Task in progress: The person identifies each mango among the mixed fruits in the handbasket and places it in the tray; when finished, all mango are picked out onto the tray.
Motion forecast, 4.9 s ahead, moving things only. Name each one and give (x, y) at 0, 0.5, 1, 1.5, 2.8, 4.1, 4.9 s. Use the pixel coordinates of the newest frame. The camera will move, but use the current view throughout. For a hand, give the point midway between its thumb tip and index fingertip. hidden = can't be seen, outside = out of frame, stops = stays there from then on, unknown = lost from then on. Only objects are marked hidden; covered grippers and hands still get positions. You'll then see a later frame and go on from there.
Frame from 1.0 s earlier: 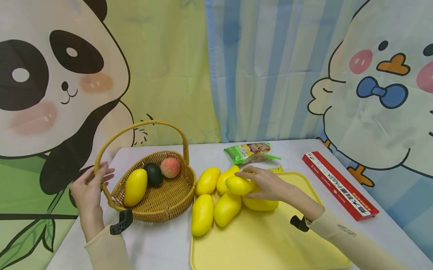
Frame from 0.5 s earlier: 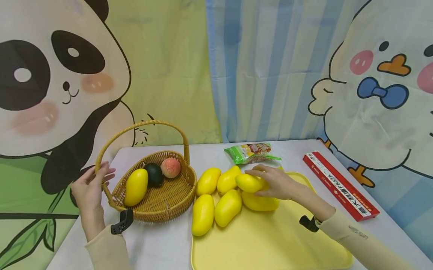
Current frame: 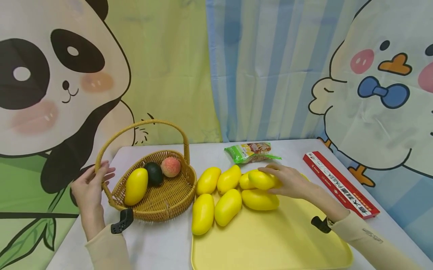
yellow mango: (263, 179) (274, 177) (281, 180) (280, 182) (279, 184) (283, 186) (283, 186)
right hand: (262, 182) (273, 179) (280, 183) (279, 184) (273, 184) (216, 182) (192, 178)

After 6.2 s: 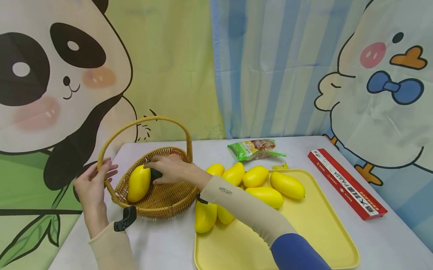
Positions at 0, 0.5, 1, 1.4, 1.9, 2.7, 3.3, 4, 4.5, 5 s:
yellow mango: (139, 184) (139, 185) (139, 185) (138, 190) (138, 192) (150, 196) (159, 198) (157, 190) (169, 183) (172, 182)
right hand: (146, 176) (137, 178) (136, 180) (131, 185) (135, 190) (142, 197) (154, 203) (154, 193) (165, 184) (168, 184)

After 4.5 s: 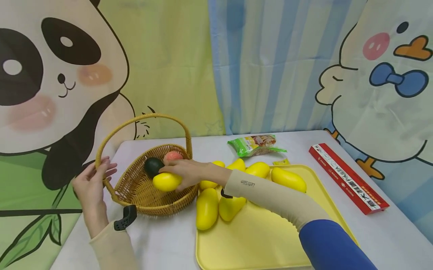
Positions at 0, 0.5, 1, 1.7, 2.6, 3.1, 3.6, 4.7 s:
yellow mango: (168, 181) (172, 180) (176, 178) (183, 178) (193, 178) (203, 179) (211, 189) (215, 215)
right hand: (165, 183) (168, 183) (172, 178) (178, 180) (189, 180) (198, 180) (206, 191) (211, 218)

